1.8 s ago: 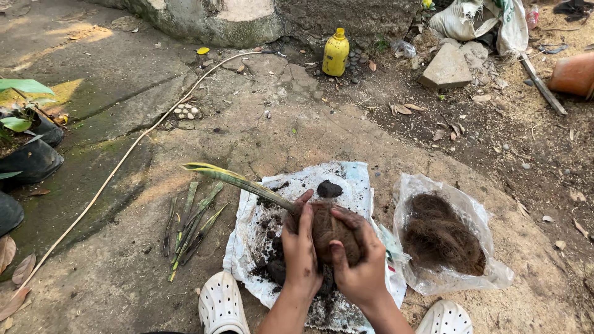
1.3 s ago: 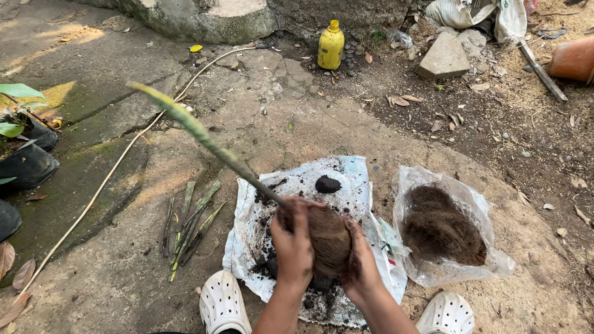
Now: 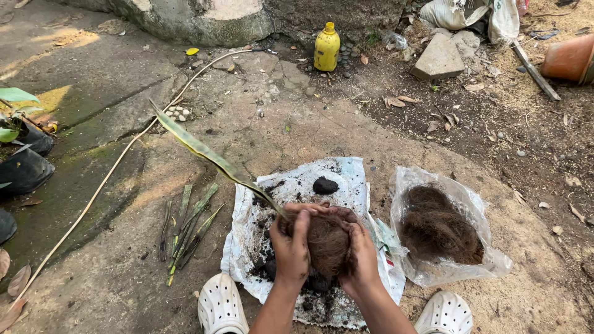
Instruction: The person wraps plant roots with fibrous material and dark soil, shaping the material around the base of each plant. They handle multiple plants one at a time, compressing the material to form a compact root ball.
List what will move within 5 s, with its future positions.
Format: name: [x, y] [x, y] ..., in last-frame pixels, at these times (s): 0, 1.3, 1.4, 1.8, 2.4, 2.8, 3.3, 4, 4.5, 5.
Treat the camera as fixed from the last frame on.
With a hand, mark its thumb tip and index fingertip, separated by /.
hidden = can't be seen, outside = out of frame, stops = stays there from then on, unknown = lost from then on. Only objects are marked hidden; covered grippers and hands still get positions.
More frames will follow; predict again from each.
snake plant with fiber-wrapped root ball: [323, 240] [325, 249] [327, 250] [328, 253] [296, 226] [302, 228] [325, 231] [315, 226] [327, 240] [313, 235]
left hand: [305, 212]/[314, 213] [301, 213]/[311, 210] [305, 214]/[316, 211] [307, 216]/[317, 215] [264, 213]/[283, 209] [272, 210]/[280, 211] [297, 223]/[319, 211] [308, 208]/[298, 204] [327, 224]/[323, 195] [288, 213]/[290, 210]
right hand: [355, 223]/[339, 215] [351, 219]/[349, 220] [362, 212]/[357, 214] [417, 194]/[411, 191] [387, 220]/[390, 217] [309, 243]/[322, 225] [329, 236]/[329, 212] [326, 233]/[345, 205] [353, 221]/[336, 226] [342, 243]/[323, 215]

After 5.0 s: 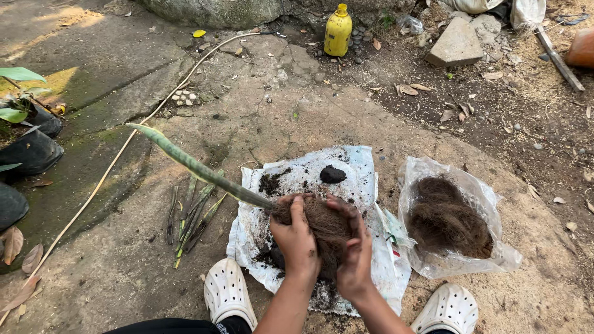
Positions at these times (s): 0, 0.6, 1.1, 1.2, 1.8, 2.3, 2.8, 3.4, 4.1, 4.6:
snake plant with fiber-wrapped root ball: [320, 225] [330, 227] [325, 225] [333, 224] [322, 227] [328, 226] [326, 236] [328, 223] [323, 222] [313, 219]
left hand: [296, 201]/[298, 198] [309, 196]/[318, 201] [305, 195]/[319, 200] [322, 199]/[336, 200] [297, 199]/[309, 201] [308, 200]/[314, 201] [317, 202]/[320, 194] [312, 202]/[317, 198] [297, 195]/[306, 193] [275, 195]/[289, 194]
right hand: [351, 234]/[332, 204] [366, 207]/[343, 205] [342, 221]/[336, 205] [358, 212]/[346, 206] [343, 237]/[335, 211] [361, 212]/[340, 204] [350, 216]/[333, 214] [354, 216]/[337, 206] [361, 216]/[342, 200] [344, 214]/[343, 217]

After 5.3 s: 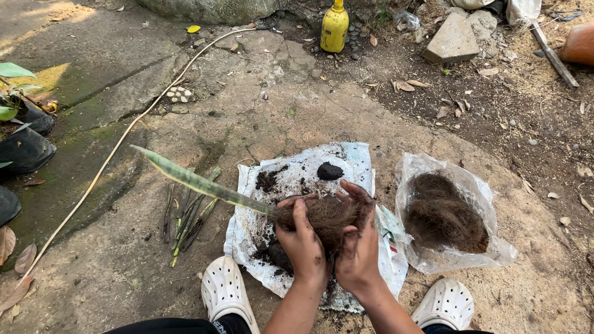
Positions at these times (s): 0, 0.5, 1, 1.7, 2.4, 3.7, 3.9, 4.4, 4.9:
snake plant with fiber-wrapped root ball: [325, 218] [335, 225] [336, 232] [322, 222] [319, 225] [327, 221] [324, 219] [321, 219] [326, 223]
left hand: [296, 202]/[300, 199] [311, 218]/[322, 202] [307, 220]/[323, 213] [298, 206]/[309, 193] [283, 194]/[298, 200] [294, 201]/[309, 194] [283, 202]/[300, 199] [287, 203]/[307, 199] [301, 201]/[315, 203]
right hand: [351, 226]/[348, 189] [367, 206]/[359, 189] [361, 209]/[347, 204] [343, 222]/[334, 201] [365, 199]/[332, 201] [358, 208]/[340, 200] [368, 212]/[345, 192] [342, 216]/[335, 193] [356, 204]/[338, 189]

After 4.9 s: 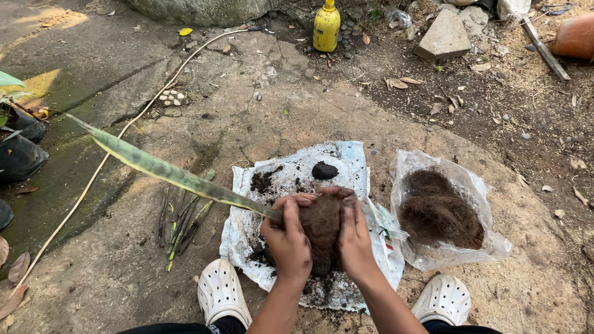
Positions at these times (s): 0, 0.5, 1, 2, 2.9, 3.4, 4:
snake plant with fiber-wrapped root ball: [318, 223] [321, 213] [319, 229] [328, 218] [357, 130] [354, 131] [358, 145]
left hand: [292, 201]/[306, 202] [293, 192]/[323, 185] [314, 198]/[316, 197] [326, 191]/[334, 194] [364, 131]/[348, 104] [360, 130]/[349, 109] [359, 142]/[355, 122]
right hand: [348, 203]/[330, 188] [344, 200]/[324, 207] [340, 212]/[322, 210] [347, 215]/[329, 195] [347, 124]/[355, 109] [343, 128]/[342, 117] [345, 144]/[349, 126]

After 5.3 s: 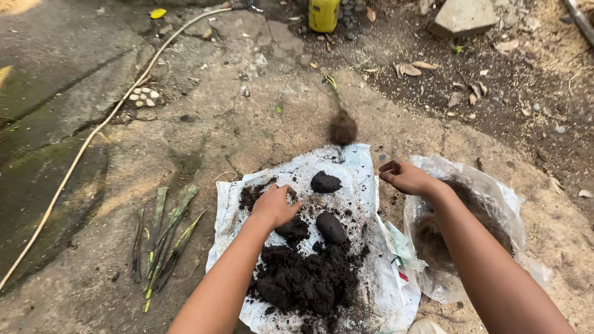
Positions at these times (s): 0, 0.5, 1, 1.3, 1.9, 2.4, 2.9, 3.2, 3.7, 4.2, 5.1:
narrow dark green snake plant cutting: hidden hidden [137, 246] [137, 246] [137, 246] [140, 240] [232, 184] [319, 143] [236, 182] [249, 175] [249, 179]
left hand: [305, 202]/[290, 184] [301, 225]/[291, 228] [213, 242]/[216, 242] [175, 246]/[175, 244] [142, 278]/[122, 276] [136, 257]/[135, 264] [231, 208]/[232, 211] [163, 199]/[123, 195] [253, 192]/[267, 195] [264, 192]/[284, 195] [263, 195]/[280, 200]
right hand: [372, 174]/[375, 169] [325, 216]/[334, 214] [210, 245]/[210, 251] [168, 256]/[170, 253] [156, 253]/[155, 249] [157, 246]/[152, 248] [231, 199]/[226, 202] [316, 168]/[308, 168] [279, 242]/[293, 244] [287, 255]/[297, 256] [298, 271]/[315, 265]

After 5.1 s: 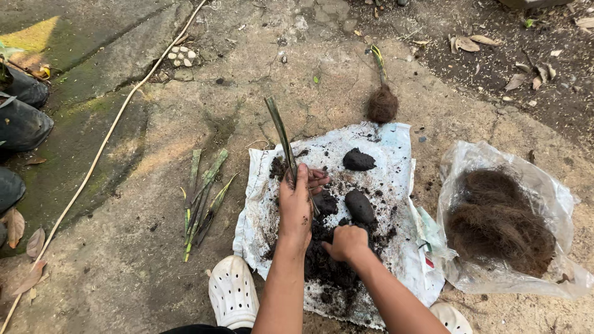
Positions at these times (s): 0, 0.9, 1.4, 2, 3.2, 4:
snake plant with fiber-wrapped root ball: [381, 105] [381, 105] [381, 105] [381, 105] [410, 123] [394, 140]
narrow dark green snake plant cutting: [287, 148] [292, 150] [291, 149] [298, 147] [308, 163] [306, 168]
left hand: [300, 167]/[316, 173] [306, 168]/[322, 178] [304, 167]/[320, 177] [310, 168]/[322, 178] [313, 178]/[313, 189] [311, 189]/[314, 196]
right hand: [323, 243]/[340, 240] [319, 262]/[325, 264] [313, 266]/[316, 264] [421, 151]/[429, 150] [397, 135]/[417, 128] [353, 171]/[365, 140]

